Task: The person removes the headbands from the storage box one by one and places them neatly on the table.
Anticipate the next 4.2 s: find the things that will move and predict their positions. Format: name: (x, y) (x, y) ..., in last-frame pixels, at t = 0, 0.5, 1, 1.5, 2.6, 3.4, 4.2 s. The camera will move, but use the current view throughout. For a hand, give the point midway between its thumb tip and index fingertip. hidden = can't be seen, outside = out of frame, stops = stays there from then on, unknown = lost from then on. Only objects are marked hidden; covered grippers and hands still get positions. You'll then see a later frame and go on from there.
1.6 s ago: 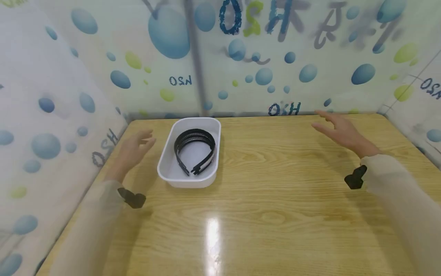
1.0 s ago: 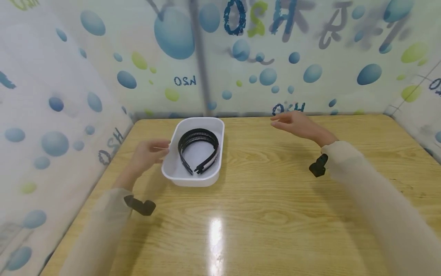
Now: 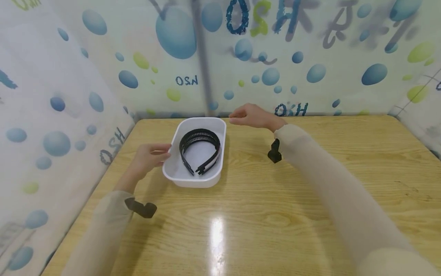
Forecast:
thin black headband: (200, 147) (200, 147) (200, 147) (200, 147) (200, 146) (204, 137) (231, 131)
right hand: (226, 119) (207, 122) (200, 126) (200, 129) (200, 129) (204, 117) (229, 111)

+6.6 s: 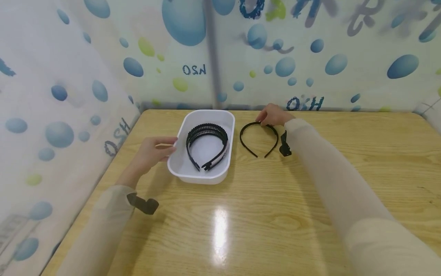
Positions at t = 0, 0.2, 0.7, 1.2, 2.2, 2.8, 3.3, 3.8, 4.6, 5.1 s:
right hand: (256, 123) (256, 122) (256, 117) (245, 114) (214, 118) (207, 119) (205, 123) (206, 125) (205, 122) (203, 118)

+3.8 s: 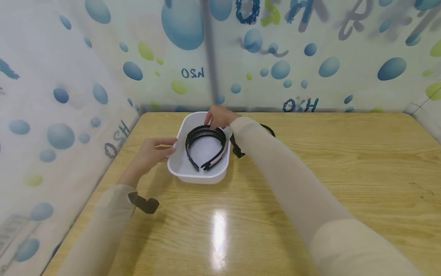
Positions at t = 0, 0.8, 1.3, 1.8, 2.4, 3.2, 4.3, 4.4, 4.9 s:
thick black toothed headband: (206, 146) (205, 144) (205, 140) (207, 131) (215, 122) (247, 119) (292, 130) (294, 132) (300, 142)
right hand: (204, 126) (204, 124) (202, 119) (204, 107) (212, 96) (244, 93) (289, 107) (291, 109) (295, 121)

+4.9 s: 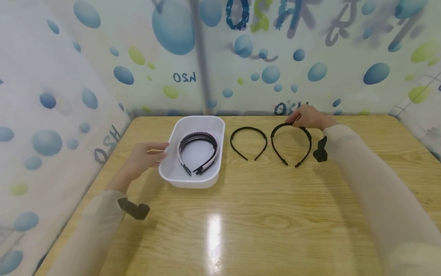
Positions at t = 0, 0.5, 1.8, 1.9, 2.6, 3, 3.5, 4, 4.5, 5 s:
right hand: (286, 123) (284, 128) (280, 124) (279, 123) (257, 120) (237, 124) (221, 125) (207, 124) (202, 123) (199, 128)

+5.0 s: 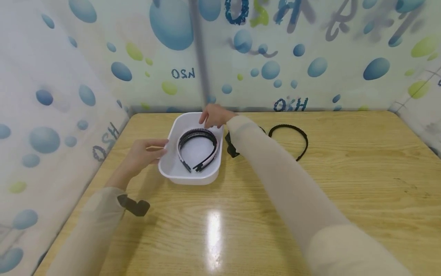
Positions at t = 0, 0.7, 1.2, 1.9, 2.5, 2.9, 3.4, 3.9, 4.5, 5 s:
pink headband with black tips: (198, 149) (198, 149) (198, 148) (198, 147) (199, 143) (200, 138) (209, 133) (226, 132) (248, 134) (267, 133)
right hand: (199, 125) (199, 128) (200, 129) (199, 125) (200, 121) (200, 114) (208, 109) (226, 107) (248, 109) (267, 109)

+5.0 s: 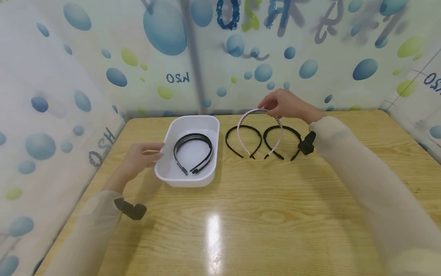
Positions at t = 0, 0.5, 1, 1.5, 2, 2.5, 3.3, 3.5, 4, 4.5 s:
pink headband with black tips: (260, 133) (278, 135) (293, 132) (309, 133) (325, 137) (329, 142) (323, 142) stops
right hand: (260, 110) (279, 111) (295, 109) (307, 109) (322, 114) (324, 120) (318, 125) stops

